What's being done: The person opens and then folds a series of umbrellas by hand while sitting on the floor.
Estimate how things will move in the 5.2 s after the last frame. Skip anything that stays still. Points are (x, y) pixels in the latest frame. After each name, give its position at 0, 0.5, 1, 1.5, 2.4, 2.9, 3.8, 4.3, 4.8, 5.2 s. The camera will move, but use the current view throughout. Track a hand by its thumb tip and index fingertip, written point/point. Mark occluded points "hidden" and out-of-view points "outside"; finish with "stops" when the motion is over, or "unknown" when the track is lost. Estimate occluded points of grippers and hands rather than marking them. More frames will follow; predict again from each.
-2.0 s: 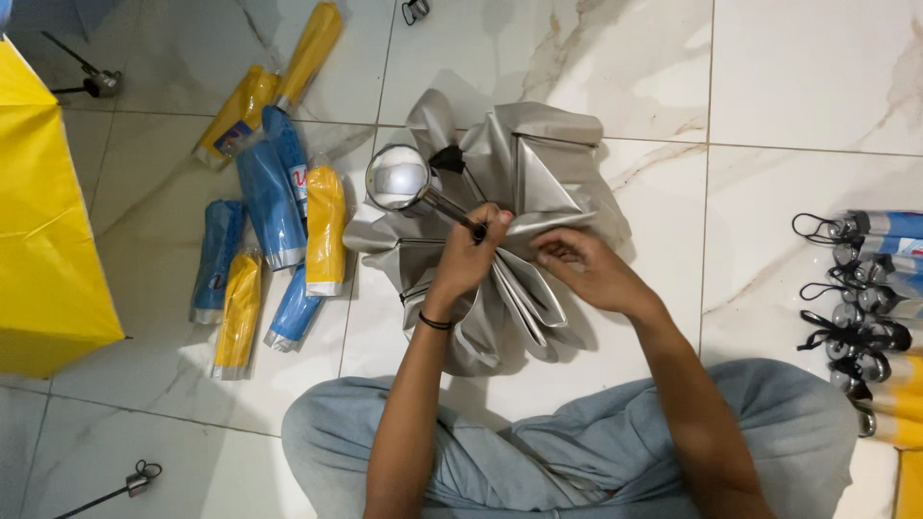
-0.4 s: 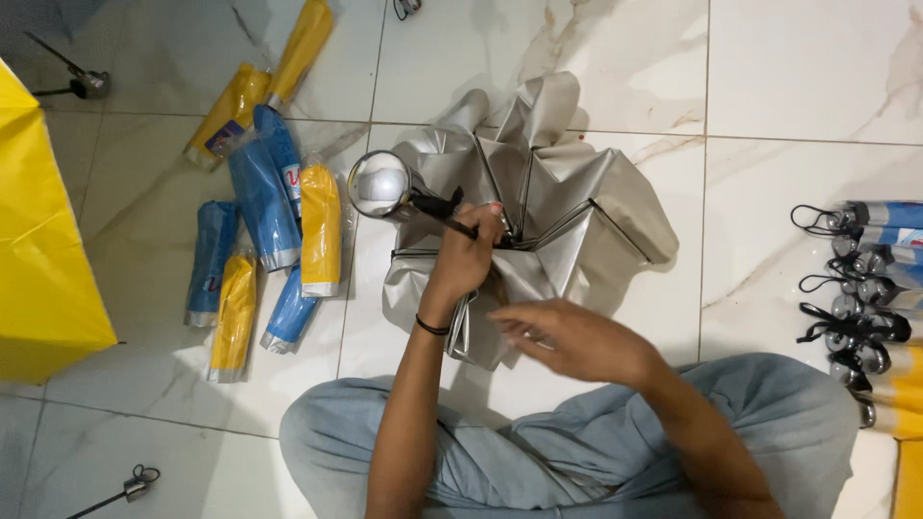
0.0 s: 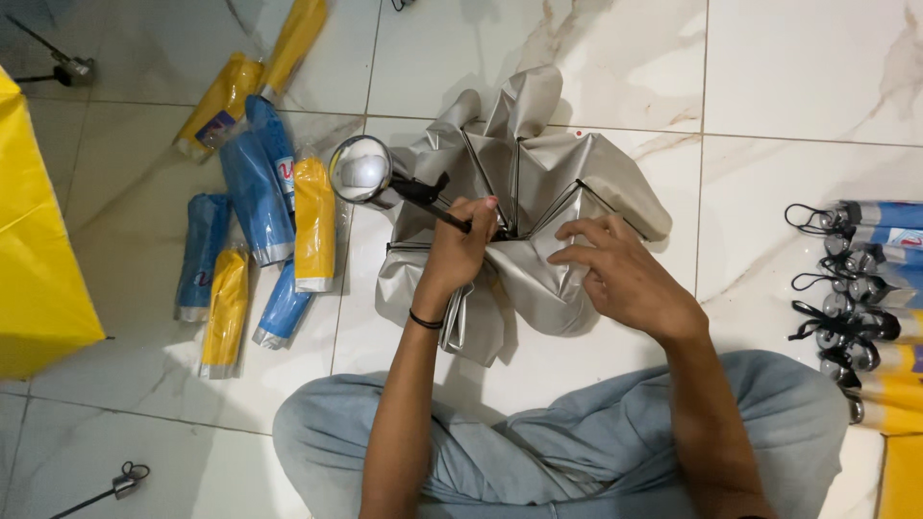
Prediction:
silver folding umbrella with chrome handle: (505, 223) (499, 224) (500, 225) (500, 225) (489, 213) (489, 214) (486, 221) (499, 225) (506, 233) (498, 229)
left hand: (488, 197)/(495, 235) (488, 202)/(494, 235) (494, 200)/(497, 236) (495, 200)/(497, 235) (517, 205)/(505, 213) (503, 193)/(499, 207) (494, 198)/(494, 201) (491, 203)/(499, 205) (527, 232)/(535, 221) (527, 221)/(530, 208)
right hand: (591, 278)/(558, 271) (612, 224)/(605, 222) (604, 237)/(592, 231) (587, 265)/(582, 260) (507, 288)/(517, 219) (518, 326)/(494, 239) (569, 233)/(560, 220) (583, 244)/(602, 275) (563, 235)/(585, 203) (542, 263)/(533, 215)

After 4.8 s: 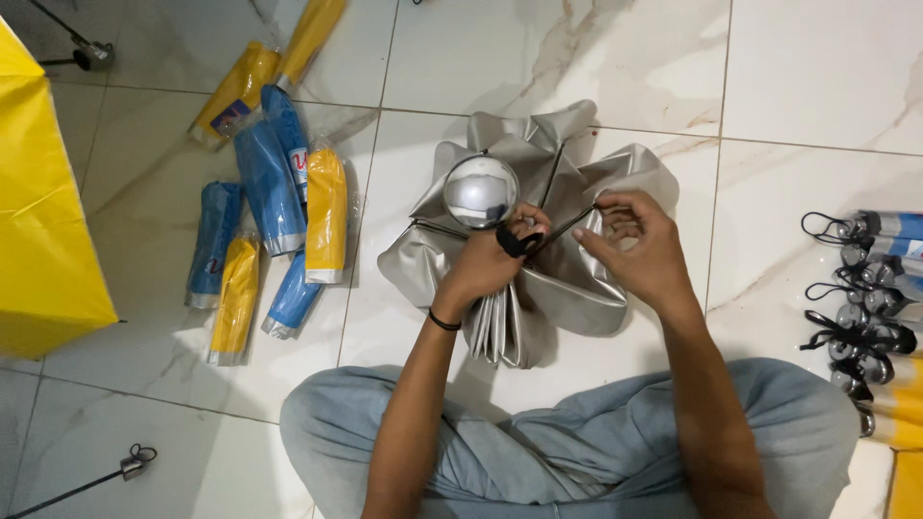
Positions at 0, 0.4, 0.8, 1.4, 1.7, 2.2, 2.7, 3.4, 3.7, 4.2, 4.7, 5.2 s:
silver folding umbrella with chrome handle: (519, 231) (511, 227) (505, 226) (507, 224) (503, 221) (503, 220) (507, 218) stops
left hand: (542, 230)/(550, 220) (541, 220)/(545, 207) (530, 207)/(527, 204) (533, 205)/(520, 233) (526, 201)/(512, 233) (520, 209)/(510, 233) (532, 226)/(527, 248) (518, 209)/(508, 223) (524, 212)/(515, 224) (525, 222)/(513, 230) (520, 221)/(519, 230) (520, 219)/(506, 231)
right hand: (577, 235)/(600, 203) (555, 263)/(548, 214) (590, 278)/(563, 236) (512, 288)/(515, 253) (494, 294)/(512, 245) (461, 346)/(516, 246) (448, 329)/(517, 244) (522, 346)/(520, 266) (574, 252)/(566, 230) (603, 219)/(602, 219) (599, 232)/(615, 204) (464, 334)/(467, 283)

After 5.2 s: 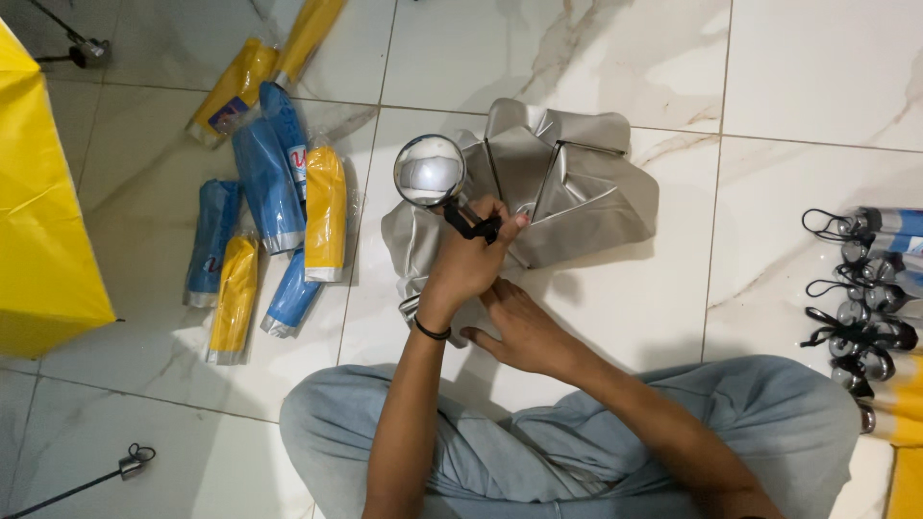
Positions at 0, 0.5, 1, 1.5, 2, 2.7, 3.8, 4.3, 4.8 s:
silver folding umbrella with chrome handle: (512, 213) (513, 207) (521, 210) (526, 227) (519, 225) (513, 219) (518, 207) stops
left hand: (521, 215)/(507, 228) (505, 206)/(512, 216) (524, 189)/(516, 232) (529, 215)/(511, 250) (538, 215)/(540, 189) (523, 199)/(510, 216) (513, 193)/(507, 198) stops
right hand: (465, 332)/(467, 280) (463, 337)/(473, 338) (469, 345)/(470, 333) (601, 242)/(631, 221) (569, 264)/(557, 209) (585, 262)/(591, 237) (589, 250)/(598, 246) (612, 239)/(613, 233) (612, 259)/(600, 243)

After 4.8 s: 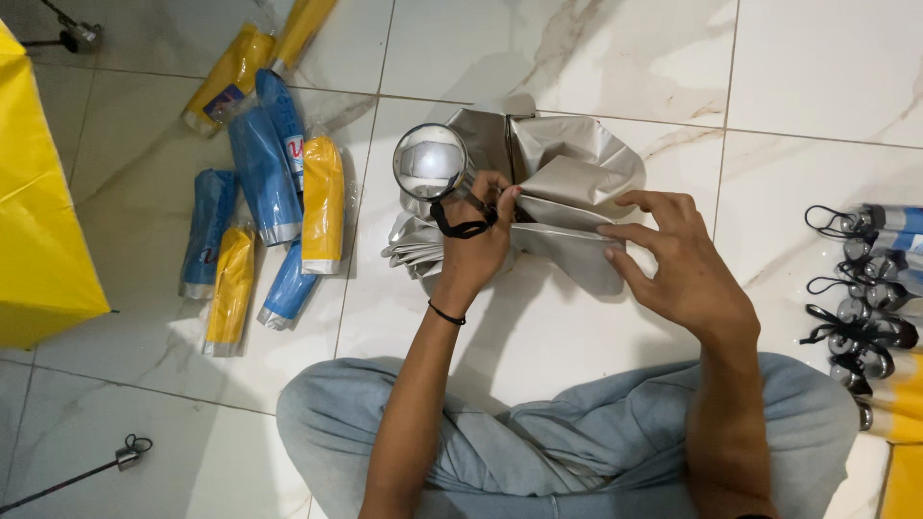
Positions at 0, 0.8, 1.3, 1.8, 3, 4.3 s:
silver folding umbrella with chrome handle: (512, 205) (512, 206) (515, 215) (506, 216) (511, 232) (514, 234)
left hand: (516, 187)/(510, 192) (513, 186)/(506, 193) (518, 189)/(516, 203) (532, 201)/(530, 219) (546, 232)/(528, 222) (557, 218)/(537, 212)
right hand: (613, 255)/(601, 238) (576, 290)/(581, 293) (577, 247)/(556, 222) (523, 253)/(526, 216) (527, 250)/(521, 238) (531, 264)/(534, 248)

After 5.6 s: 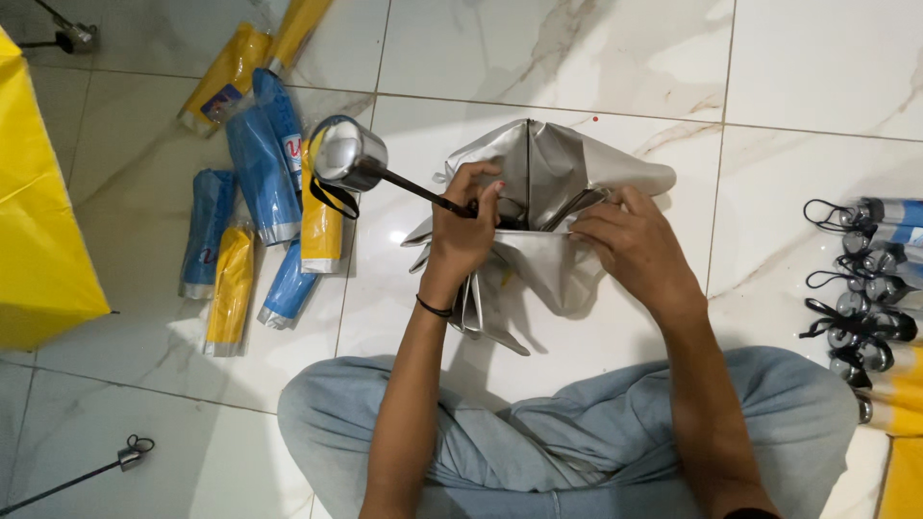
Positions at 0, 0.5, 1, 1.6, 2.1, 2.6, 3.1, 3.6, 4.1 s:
left hand: (498, 183)/(501, 176) (484, 178)/(490, 171) (481, 178)/(489, 178) (482, 178)/(493, 179) (483, 177)/(494, 179) (484, 176)/(495, 180) (480, 178)/(497, 182) (480, 179)/(498, 184) (497, 182)/(509, 188)
right hand: (576, 237)/(572, 231) (613, 206)/(607, 211) (615, 214)/(607, 220) (610, 225)/(608, 230) (601, 247)/(608, 244) (605, 236)/(607, 248) (605, 245)/(607, 251) (610, 237)/(613, 257) (617, 207)/(604, 195)

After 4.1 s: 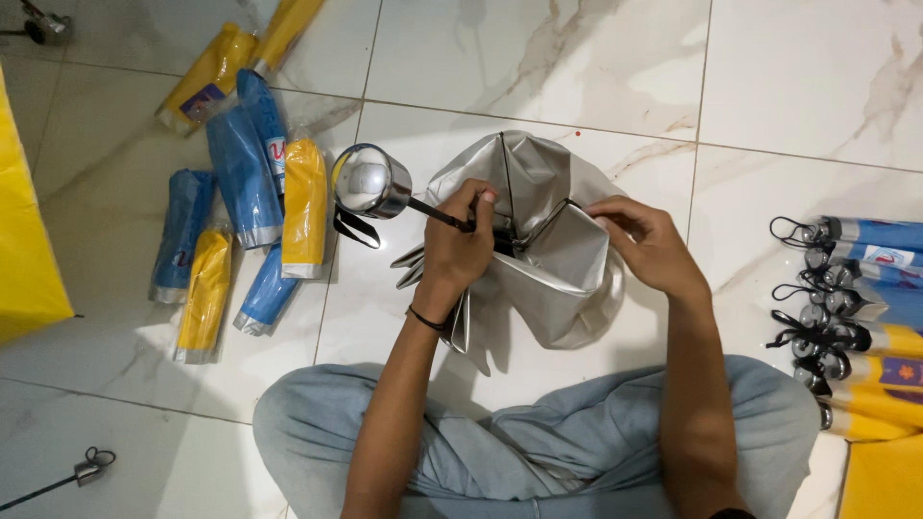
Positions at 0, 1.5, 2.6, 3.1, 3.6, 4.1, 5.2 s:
silver folding umbrella with chrome handle: (511, 238) (487, 233) (487, 232) (489, 231) (490, 234) (496, 238) (505, 250)
left hand: (485, 193)/(496, 199) (463, 183)/(467, 194) (484, 177)/(478, 217) (481, 179)/(475, 220) (486, 179)/(479, 221) (510, 193)/(489, 229) (567, 260)/(523, 219)
right hand: (600, 221)/(588, 209) (566, 270)/(555, 263) (573, 269)/(570, 260) (566, 284)/(556, 270) (559, 292)/(565, 297) (560, 329)/(565, 329) (503, 272)/(506, 278)

